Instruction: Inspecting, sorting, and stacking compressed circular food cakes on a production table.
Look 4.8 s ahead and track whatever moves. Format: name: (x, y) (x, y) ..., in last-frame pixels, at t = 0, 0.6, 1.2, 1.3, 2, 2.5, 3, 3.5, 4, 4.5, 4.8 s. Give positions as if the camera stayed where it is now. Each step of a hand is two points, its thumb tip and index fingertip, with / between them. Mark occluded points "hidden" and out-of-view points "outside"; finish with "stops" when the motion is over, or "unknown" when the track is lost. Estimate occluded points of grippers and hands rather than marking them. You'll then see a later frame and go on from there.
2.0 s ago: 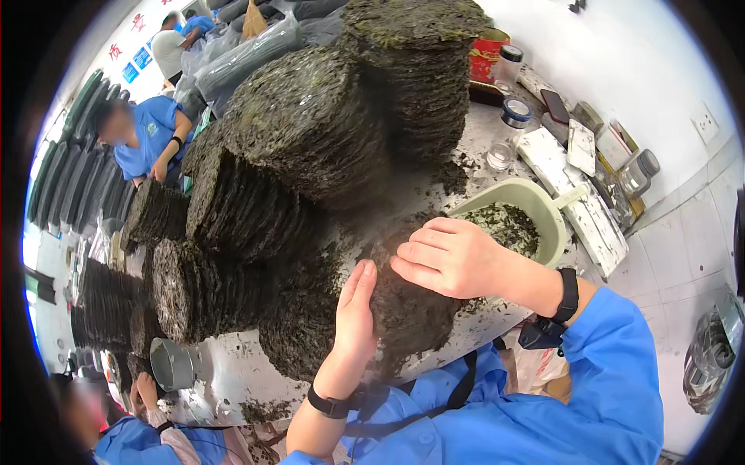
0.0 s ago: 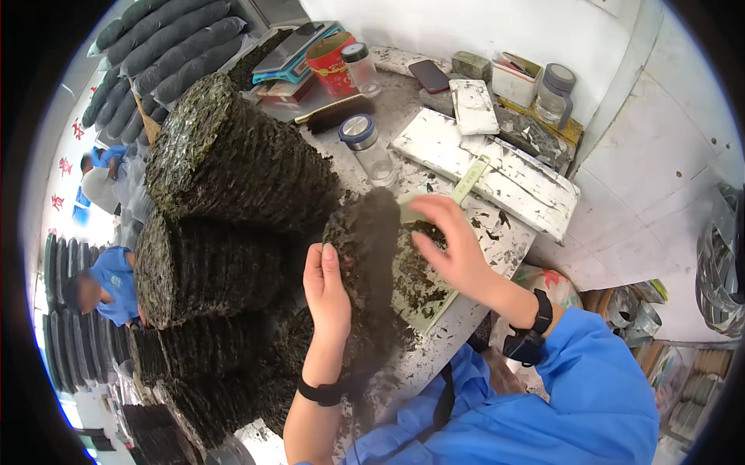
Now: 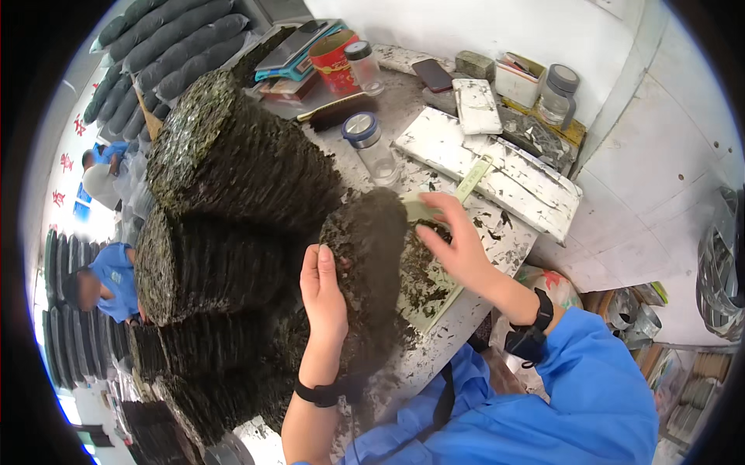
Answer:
round dried seaweed cake: (364, 273) (328, 340) (327, 331) (327, 331) (327, 331) (327, 331) (327, 331) (327, 331) (327, 331) (327, 331) hidden
short stack of round seaweed cakes: (283, 366) (283, 366) (283, 366) (283, 366) (263, 429) (256, 429) (252, 430) (255, 429) (249, 431) (263, 434) (266, 425)
round dried seaweed cake: hidden hidden hidden hidden hidden hidden hidden hidden hidden (283, 388) (351, 310)
left hand: (322, 250)/(336, 260) (280, 362)/(289, 366) (285, 432)/(266, 425) (296, 442)/(278, 438) (290, 436)/(297, 422) (289, 443)/(293, 426) (293, 446)/(292, 426) (302, 447)/(289, 426) (284, 450)/(288, 433) (294, 443)/(296, 426) (298, 441)/(302, 426)
right hand: (421, 238)/(419, 211) (345, 309)/(351, 286) (367, 346)/(357, 339) (353, 396)/(342, 393) (327, 426)/(299, 424) (338, 419)/(307, 418) (308, 410)/(287, 408) (313, 383)/(311, 379) (366, 368)/(352, 347) (312, 394)/(290, 384) (368, 326)/(389, 288)

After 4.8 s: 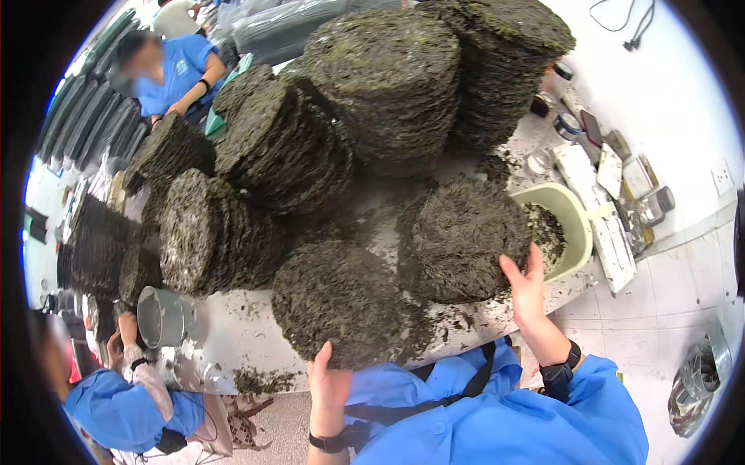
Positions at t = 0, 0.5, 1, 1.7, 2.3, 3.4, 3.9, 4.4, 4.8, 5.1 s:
short stack of round seaweed cakes: (338, 305) (339, 300) (339, 298) (336, 297) (336, 286) (457, 243) stops
round dried seaweed cake: hidden hidden hidden (442, 225) (464, 241) hidden hidden hidden hidden hidden
left hand: (327, 345)/(336, 329) (339, 346)/(349, 326) (365, 357)/(354, 326) (347, 354)/(344, 338) (327, 326)/(335, 311) (409, 256)/(379, 231) (490, 307)/(494, 271) (483, 314)/(489, 278) stops
right hand: (505, 256)/(525, 239) (380, 366)/(369, 334) (379, 348)/(363, 325) (501, 254)/(483, 236) (538, 257)/(539, 244) (537, 234)/(530, 222) (498, 228)/(500, 224) (528, 225)/(533, 223) (564, 229)/(567, 225) (512, 261)/(515, 256)

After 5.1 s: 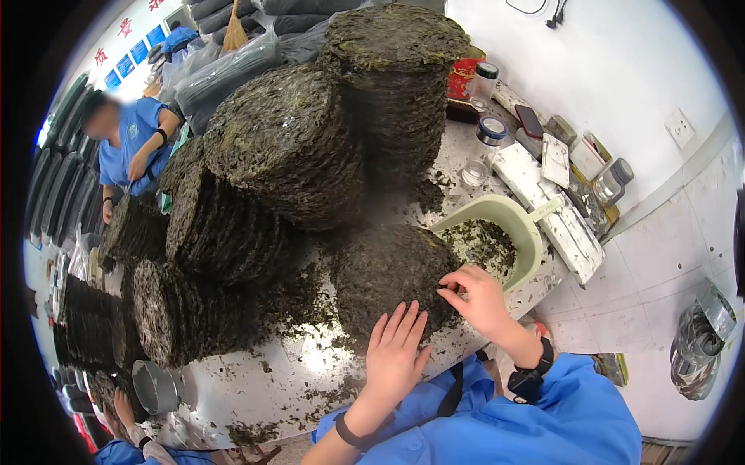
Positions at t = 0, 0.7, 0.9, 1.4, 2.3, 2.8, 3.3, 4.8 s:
short stack of round seaweed cakes: (393, 282) (393, 282) (393, 282) (393, 282) (393, 282) (385, 281) (339, 317) (169, 343)
left hand: (428, 348)/(424, 314) (430, 352)/(427, 313) (430, 352)/(428, 314) (429, 351)/(426, 313) (424, 349)/(424, 315) (340, 312)/(350, 307) (309, 355)/(323, 338) (203, 376)/(197, 368)
right hand: (447, 291)/(449, 285) (458, 287)/(457, 286) (498, 252)/(492, 249) (456, 306)/(457, 302) (441, 280)/(441, 267) (426, 269)/(428, 251) (388, 291)/(379, 277) (232, 307)/(244, 282)

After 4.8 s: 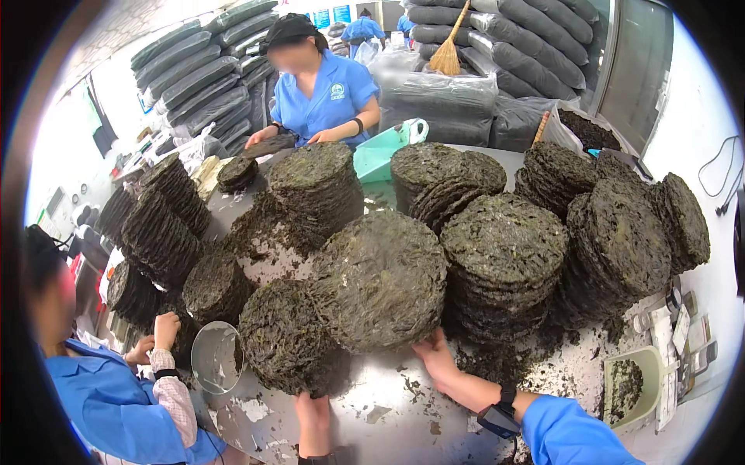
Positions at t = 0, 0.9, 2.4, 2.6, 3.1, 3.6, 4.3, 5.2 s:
bundle of round seaweed cakes: (448, 200) (448, 200) (448, 204) (447, 197) (458, 168) (545, 371) (408, 450) (478, 430)
left hand: (307, 387)/(300, 372) (401, 446)/(393, 426) outside outside/(421, 456) (423, 461)/(421, 447) outside/(431, 443) outside outside
right hand: (411, 346)/(429, 325) (511, 303)/(503, 284) (463, 216)/(444, 190) (466, 209)/(450, 180) (506, 162)/(497, 119) (635, 377)/(645, 308) (488, 464)/(467, 459) (615, 398)/(600, 422)

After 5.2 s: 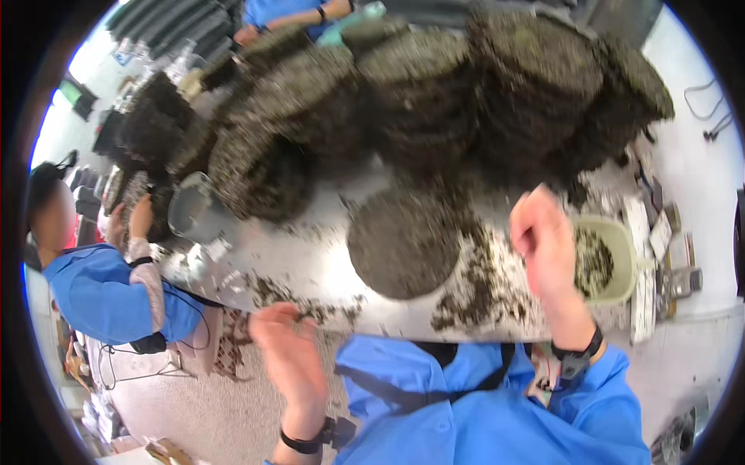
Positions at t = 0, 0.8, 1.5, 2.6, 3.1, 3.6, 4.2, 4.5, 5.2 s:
bundle of round seaweed cakes: (403, 243) (403, 243) (403, 243) (403, 243) (403, 243) (405, 243) (380, 258) (374, 261) (395, 268)
left hand: (269, 319)/(277, 307) (360, 240)/(378, 260) (380, 240)/(399, 244) (339, 259)/(350, 274) (318, 244)/(327, 254) (373, 280)/(370, 270) (337, 289)/(342, 275) (330, 297)/(339, 283) (399, 327)/(371, 290)
right hand: (539, 188)/(529, 225) (347, 298)/(365, 300) (360, 262)/(385, 271) (429, 282)/(432, 259) (429, 297)/(430, 258) (435, 278)/(435, 244) (520, 245)/(527, 234) (490, 280)/(493, 263) (427, 324)/(417, 290)

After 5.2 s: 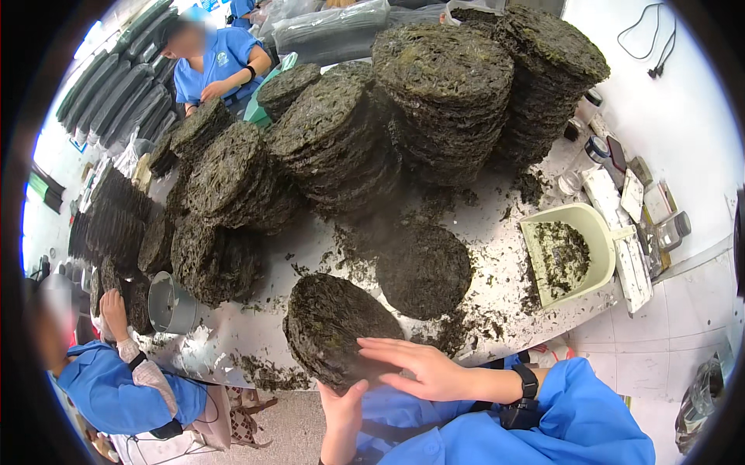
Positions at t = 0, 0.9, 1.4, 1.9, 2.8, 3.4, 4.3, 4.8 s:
bundle of round seaweed cakes: (341, 331) (323, 327) (339, 341) (334, 343) (331, 342) (381, 308) (412, 251) (427, 282)
round dried seaweed cake: hidden hidden hidden (357, 311) (435, 258) hidden hidden hidden
round dried seaweed cake: hidden hidden hidden hidden (385, 281) (437, 248) hidden hidden
left hand: (364, 382)/(332, 351) (326, 391)/(321, 350) (339, 401)/(334, 362) (364, 395)/(338, 360) (354, 394)/(331, 366) (361, 376)/(352, 347) (403, 292)/(396, 283) (415, 313)/(402, 296)
right hand: (384, 377)/(365, 348) (377, 393)/(358, 352) (388, 392)/(368, 362) (408, 355)/(398, 325) (436, 325)/(428, 308) (442, 304)/(443, 290) (425, 287)/(424, 281) (464, 289)/(465, 283)

